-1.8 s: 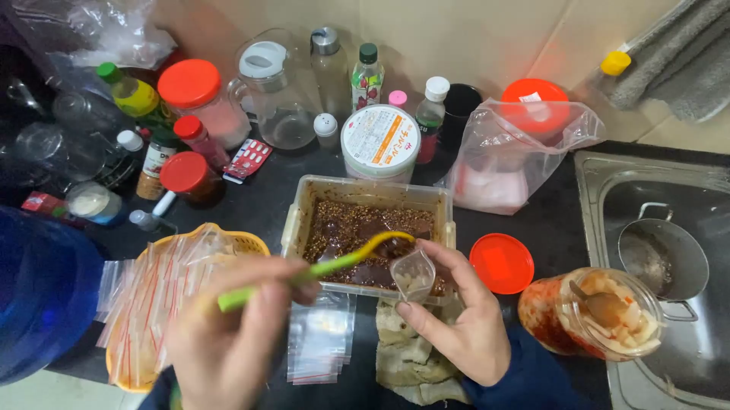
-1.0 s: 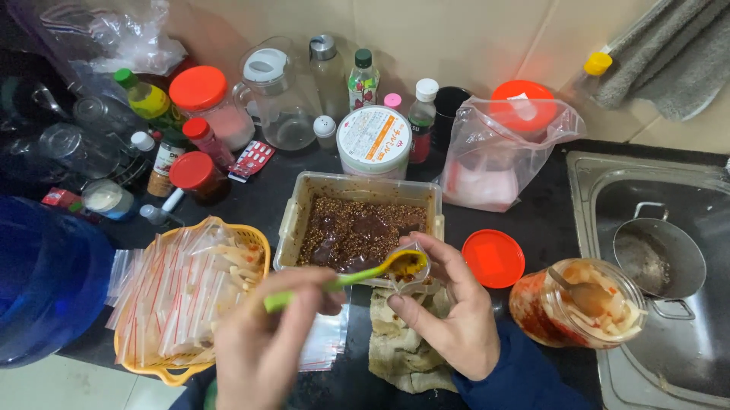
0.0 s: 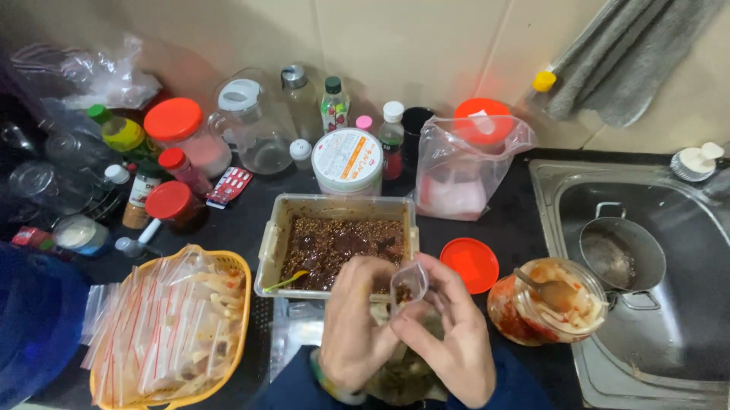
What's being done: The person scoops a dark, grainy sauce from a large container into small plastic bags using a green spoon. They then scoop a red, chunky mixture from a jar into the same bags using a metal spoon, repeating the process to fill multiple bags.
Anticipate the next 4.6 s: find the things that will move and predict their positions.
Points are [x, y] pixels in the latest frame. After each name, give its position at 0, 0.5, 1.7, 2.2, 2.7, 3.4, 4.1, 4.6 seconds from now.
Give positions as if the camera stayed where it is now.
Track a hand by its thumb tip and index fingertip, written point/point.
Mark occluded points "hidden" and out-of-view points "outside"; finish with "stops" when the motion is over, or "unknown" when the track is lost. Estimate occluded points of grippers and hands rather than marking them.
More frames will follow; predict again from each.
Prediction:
small clear zip bag: [408, 287] [402, 307] hidden hidden hidden hidden hidden hidden
left hand: [412, 303]/[394, 278] [386, 303]/[386, 304] unknown
right hand: [400, 321]/[420, 259] [422, 299]/[419, 292] unknown

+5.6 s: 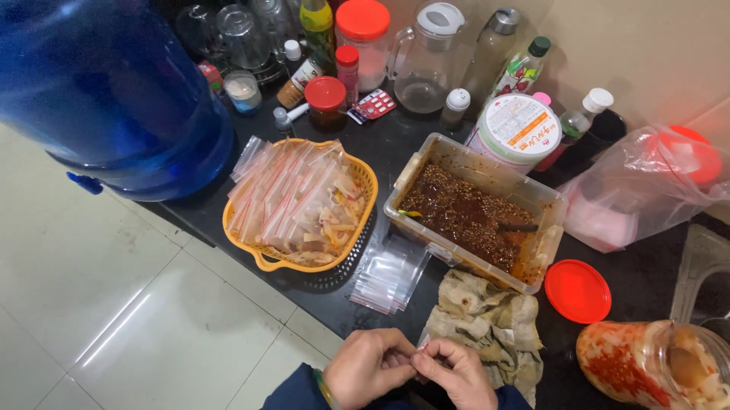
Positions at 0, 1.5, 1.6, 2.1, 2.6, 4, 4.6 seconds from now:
metal spoon: [678, 355] [678, 355] [678, 355] [678, 355] [678, 355] [702, 349] [684, 353]
small clear zip bag: [417, 351] [471, 337] [474, 339] [583, 395] outside outside outside
left hand: [415, 369]/[415, 362] [460, 316]/[452, 316] [461, 314]/[452, 314] [547, 384]/[540, 381] outside [688, 342]/[685, 340] [673, 327]/[659, 338]
right hand: [416, 355]/[418, 365] [488, 353]/[486, 354] [495, 357]/[490, 356] outside/[581, 381] outside outside outside

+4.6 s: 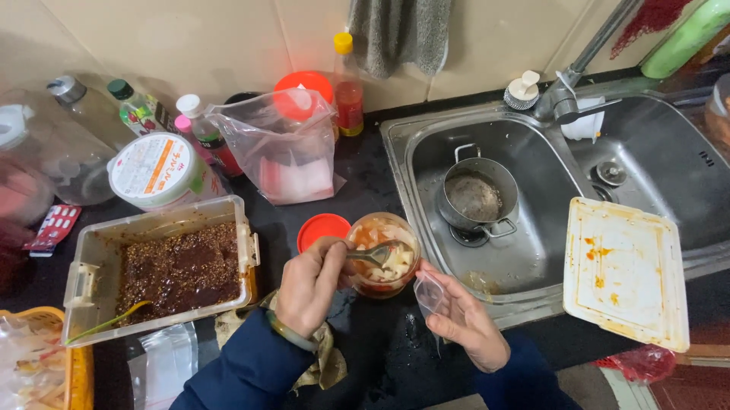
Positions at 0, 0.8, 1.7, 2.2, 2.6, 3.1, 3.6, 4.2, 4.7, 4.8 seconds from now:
metal spoon: [363, 254] [362, 263] [338, 243] [346, 231] [372, 245] [411, 247] [469, 250] [363, 251] [373, 249] [373, 248]
small clear zip bag: [431, 302] [449, 293] [442, 280] [427, 257] [431, 262] [439, 270] [445, 272] [460, 272] [484, 286] [484, 282]
left hand: [338, 245]/[353, 252] [332, 253]/[349, 259] [306, 238]/[322, 239] [315, 218]/[332, 220] [351, 232]/[365, 238] [437, 248]/[416, 256] [465, 252]/[447, 261] [359, 241]/[361, 233] [349, 233]/[361, 242] [349, 232]/[361, 240]
right hand: [428, 318]/[421, 273] [439, 309]/[441, 263] [427, 296]/[434, 247] [403, 275]/[426, 222] [403, 280]/[422, 226] [405, 284]/[427, 228] [418, 286]/[441, 231] [485, 276]/[464, 226] [535, 275]/[478, 233] [534, 273]/[480, 233]

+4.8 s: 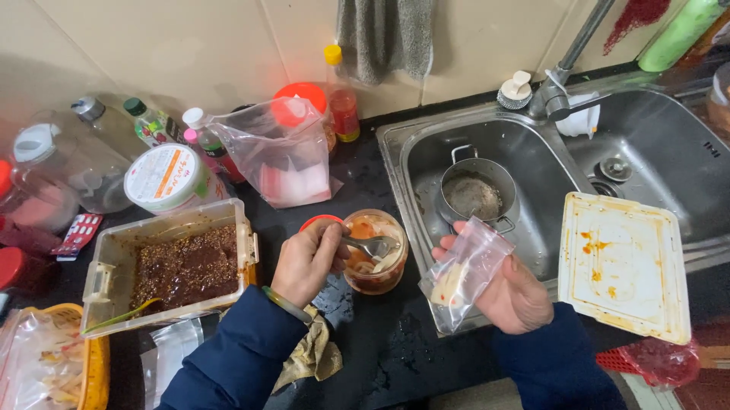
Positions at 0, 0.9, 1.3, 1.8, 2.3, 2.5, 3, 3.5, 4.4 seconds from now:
metal spoon: [360, 243] [341, 247] [352, 242] [351, 244] [372, 256] [353, 252] [349, 254] [392, 253] [345, 243]
small clear zip bag: [463, 271] [436, 270] [435, 268] [434, 266] [434, 266] [433, 266] [429, 276] [422, 268] [433, 286]
left hand: [336, 227]/[349, 235] [298, 234]/[313, 241] [333, 237]/[343, 236] [327, 233]/[341, 239] [356, 263]/[364, 256] [321, 246]/[337, 250] [307, 244]/[322, 252] [377, 279]/[381, 268] [296, 293]/[302, 285]
right hand: [508, 259]/[460, 224] [430, 286]/[431, 240] [428, 287]/[432, 241] [428, 285]/[432, 240] [428, 284]/[430, 240] [428, 284]/[430, 240] [420, 293]/[424, 249] [403, 283]/[418, 235] [460, 277]/[429, 246]

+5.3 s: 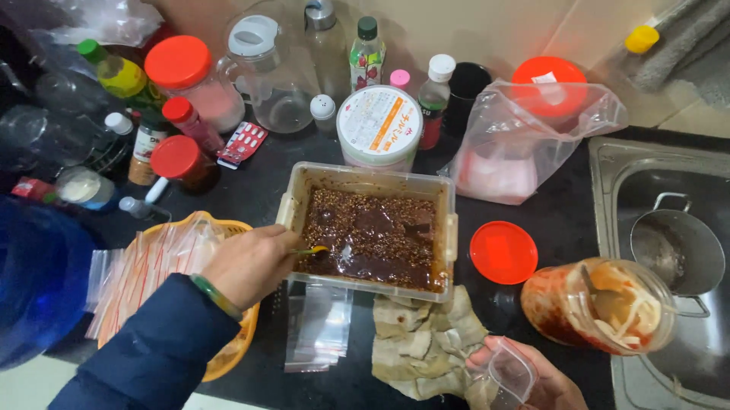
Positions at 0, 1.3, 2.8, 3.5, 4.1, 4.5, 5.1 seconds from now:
green plastic spoon: [306, 252] [331, 248] [447, 338] [315, 244] [312, 255] stops
small clear zip bag: [505, 375] [468, 358] [467, 286] [451, 300] [427, 305] [429, 327] [332, 382]
left hand: [292, 256]/[300, 253] [319, 225]/[325, 239] [414, 409]/[417, 383] [309, 249]/[310, 243] [427, 313]/[421, 294] [415, 329]/[422, 321] [329, 380]/[334, 368]
right hand: [513, 384]/[490, 344] [471, 375]/[463, 319] [439, 319]/[470, 253] [431, 328]/[448, 266] [431, 345]/[440, 265] [448, 314]/[440, 308] [355, 357]/[357, 362]

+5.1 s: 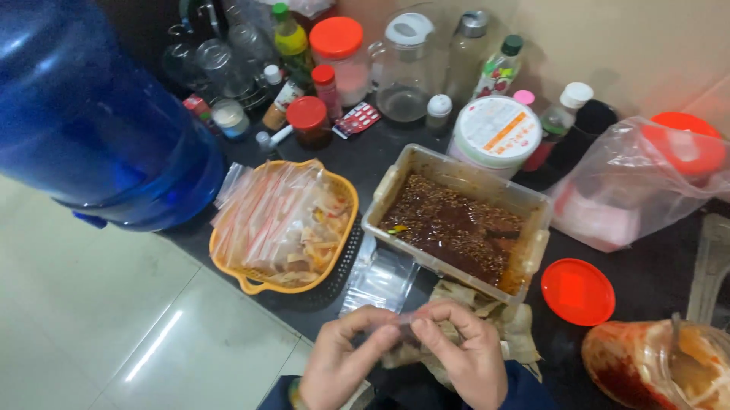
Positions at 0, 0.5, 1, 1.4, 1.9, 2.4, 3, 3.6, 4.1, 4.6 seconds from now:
metal spoon: [680, 355] [680, 355] [680, 355] [680, 355] [680, 355] [680, 355] [680, 355] [680, 355] [680, 355] [665, 345]
small clear zip bag: [403, 329] [277, 237] hidden hidden hidden hidden hidden hidden hidden hidden
small clear zip bag: hidden hidden [374, 295] [421, 334] [455, 367] [494, 371] outside outside outside outside
left hand: [396, 330]/[399, 325] [252, 249]/[215, 220] [342, 312]/[341, 302] [406, 347]/[404, 340] [460, 393]/[463, 361] [494, 407]/[495, 409] outside outside outside [647, 352]/[617, 299]
right hand: [419, 323]/[418, 329] [419, 331]/[415, 322] [389, 337]/[386, 341] [414, 340]/[405, 332] [463, 370]/[466, 388] [488, 407]/outside outside outside outside outside

